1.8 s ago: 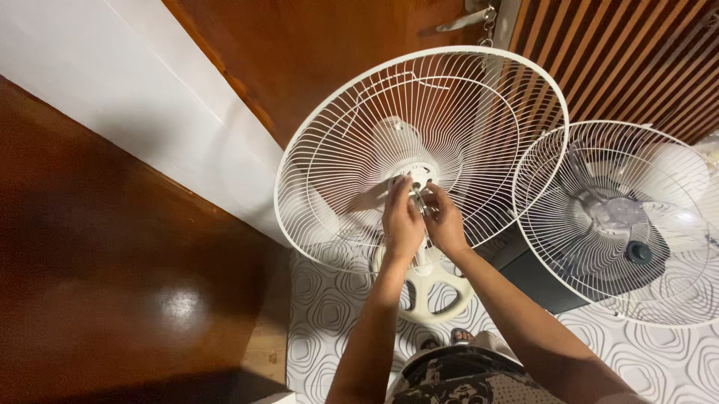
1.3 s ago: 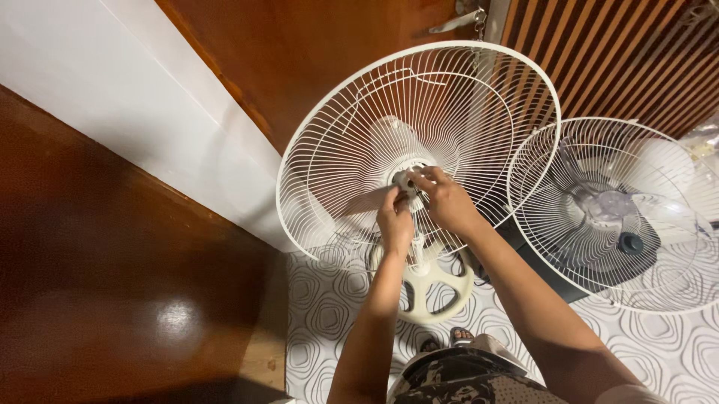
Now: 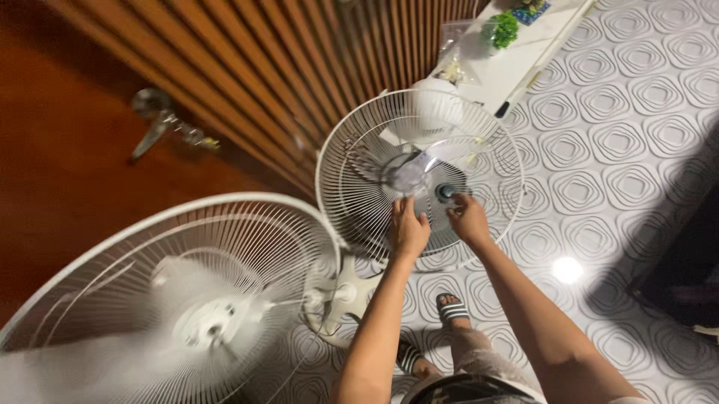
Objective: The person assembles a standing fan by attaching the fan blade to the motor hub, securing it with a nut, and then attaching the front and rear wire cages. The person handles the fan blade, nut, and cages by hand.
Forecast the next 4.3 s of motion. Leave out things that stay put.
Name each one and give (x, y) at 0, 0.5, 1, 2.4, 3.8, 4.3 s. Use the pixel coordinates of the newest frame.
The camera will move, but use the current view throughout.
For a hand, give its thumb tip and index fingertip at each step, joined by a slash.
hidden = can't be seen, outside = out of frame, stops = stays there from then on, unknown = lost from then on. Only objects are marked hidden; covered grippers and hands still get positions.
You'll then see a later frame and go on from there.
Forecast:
clear plastic fan blade: (408, 173) (423, 184) (432, 175) (242, 384) (201, 369) (217, 372)
left hand: (423, 215)/(412, 194) (418, 198)/(419, 168) (432, 189)/(427, 155) (269, 397)/(199, 396) (222, 390)/(157, 388) (234, 395)/(173, 393)
right hand: (447, 211)/(453, 196) (429, 217)/(436, 216) (452, 207)/(446, 199) (265, 370)/(263, 339) (231, 356)/(220, 328) (244, 363)/(230, 340)

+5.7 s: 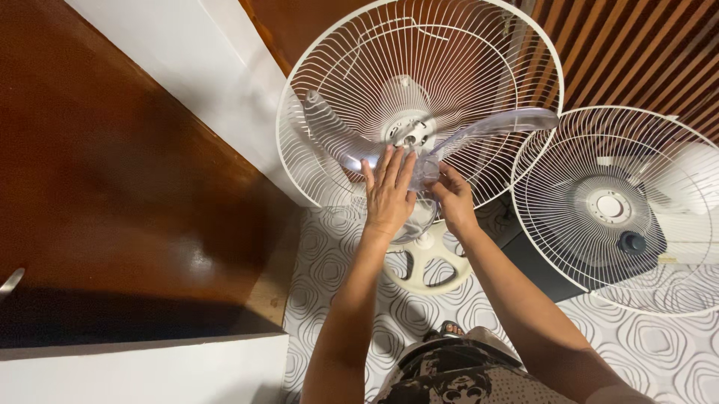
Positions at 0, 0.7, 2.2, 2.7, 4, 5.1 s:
clear plastic fan blade: (420, 169) (419, 165) (402, 145) stops
dark round blade nut: (631, 242) (631, 242) (631, 242) (616, 256) (455, 170) (402, 159)
left hand: (412, 190)/(412, 155) (408, 185)/(412, 151) (576, 233)/(587, 219) (609, 249)/(613, 245) (454, 184)/(456, 162) (410, 171)/(395, 160)
right hand: (432, 184)/(431, 163) (432, 180)/(432, 157) (601, 234)/(614, 228) (614, 261)/(618, 255) (463, 187)/(469, 179) (418, 166)/(419, 167)

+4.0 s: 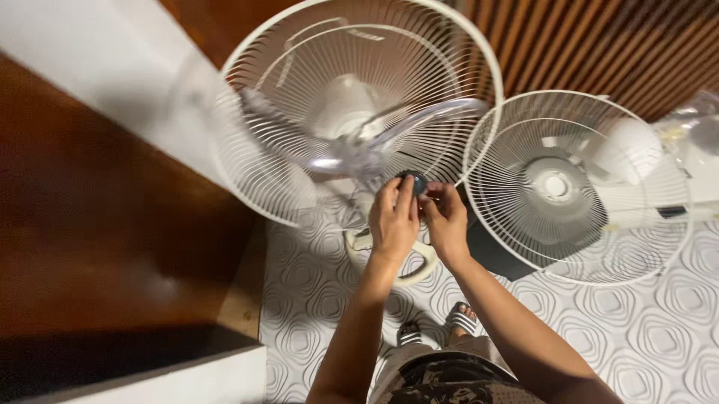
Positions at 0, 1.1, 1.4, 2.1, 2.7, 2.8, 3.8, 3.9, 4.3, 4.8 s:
dark round blade nut: (412, 183) (359, 178) (356, 181) (358, 184) (358, 184) (360, 182) (361, 176) (363, 175) (364, 173) (368, 171)
left hand: (413, 198)/(411, 177) (369, 189)/(352, 181) (362, 178)/(350, 194) (353, 200)/(349, 192) (355, 205)/(349, 192) (355, 205)/(348, 187) (357, 196)/(352, 179) (359, 196)/(354, 179) (359, 196)/(352, 175) (366, 192)/(358, 171)
right hand: (423, 197)/(428, 188) (376, 181)/(378, 182) (377, 182)/(376, 183) (380, 181)/(377, 176) (375, 185)/(371, 178) (376, 187)/(374, 180) (378, 185)/(376, 176) (376, 185)/(373, 175) (379, 186)/(376, 177) (382, 185)/(379, 176)

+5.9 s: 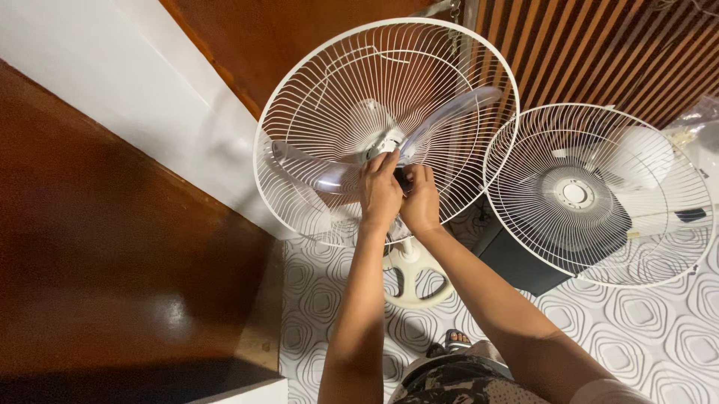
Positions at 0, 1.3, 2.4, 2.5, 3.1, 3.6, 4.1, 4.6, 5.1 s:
clear plastic fan blade: (394, 168) (374, 167) stops
dark round blade nut: (403, 177) (373, 177) stops
white front wire cage with center disc: (575, 193) (575, 193) (554, 200) (556, 202) (634, 241) (645, 247) (581, 234) (537, 228) (517, 231)
left hand: (391, 171)/(398, 150) (554, 283)/(573, 255) (528, 280)/(528, 279) (529, 280)/(529, 280) (607, 283)/(608, 284) (619, 261)/(634, 253) (546, 237)/(547, 230) (484, 236)/(484, 230) (441, 255)/(443, 247)
right hand: (398, 183)/(406, 170) (570, 262)/(598, 254) (557, 281)/(556, 275) (555, 285)/(554, 282) (663, 298)/(657, 299) (686, 259)/(695, 223) (587, 211)/(630, 173) (576, 211)/(600, 194) (543, 229)/(512, 225)

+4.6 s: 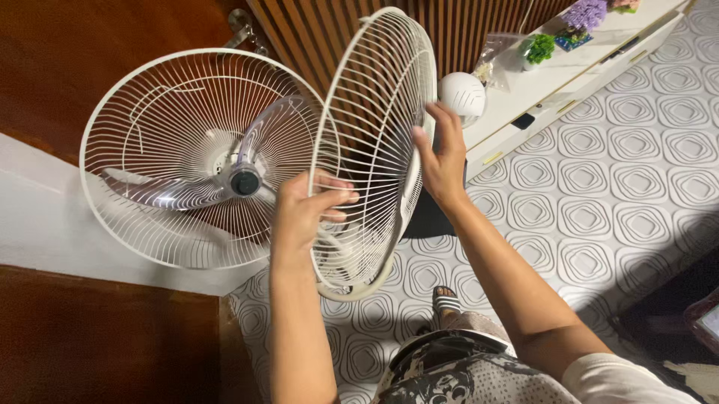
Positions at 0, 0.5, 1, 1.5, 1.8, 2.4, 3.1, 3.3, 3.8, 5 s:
white front wire cage with center disc: (402, 163) (399, 175) (365, 190) (309, 216) (314, 212) (303, 232) (294, 239) (282, 230) (292, 227) (296, 233)
left hand: (344, 190)/(341, 185) (306, 226)/(304, 218) (227, 299)/(224, 288) (186, 346)/(158, 328) (110, 325)/(106, 311) (135, 143)/(140, 146) (139, 91)/(149, 85) (115, 101)/(113, 90) (128, 117)/(135, 106) (143, 126)/(144, 115)
right hand: (416, 132)/(427, 108) (429, 164)/(408, 174) (416, 154)/(390, 172) (394, 132)/(380, 139) (383, 164)/(365, 161) (386, 214)/(345, 222) (350, 209)/(317, 220) (352, 202)/(316, 211) (362, 211)/(327, 217) (360, 214)/(334, 220)

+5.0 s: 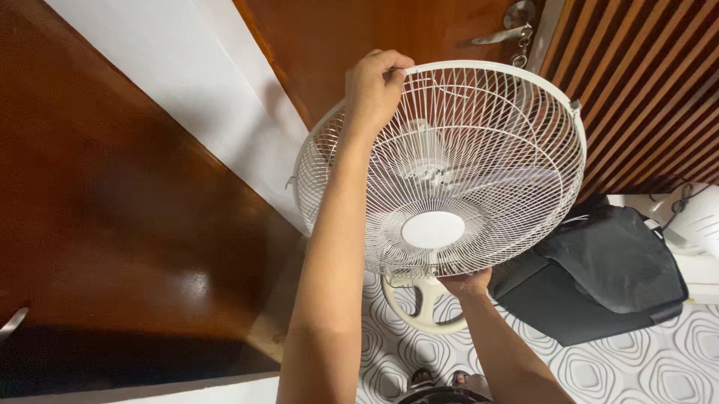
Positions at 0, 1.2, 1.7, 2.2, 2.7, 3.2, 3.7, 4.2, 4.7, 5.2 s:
white front wire cage with center disc: (433, 229) (436, 227) (436, 227) (422, 228) (412, 224) (402, 209) stops
right hand: (489, 249)/(457, 236) (448, 254)/(441, 248) (451, 253)/(440, 247) (482, 237)/(461, 226) (498, 250)/(488, 251) (449, 217)/(480, 190) (420, 241)/(441, 204) (417, 270)/(432, 236) (427, 312)/(444, 274) (431, 323)/(448, 285)

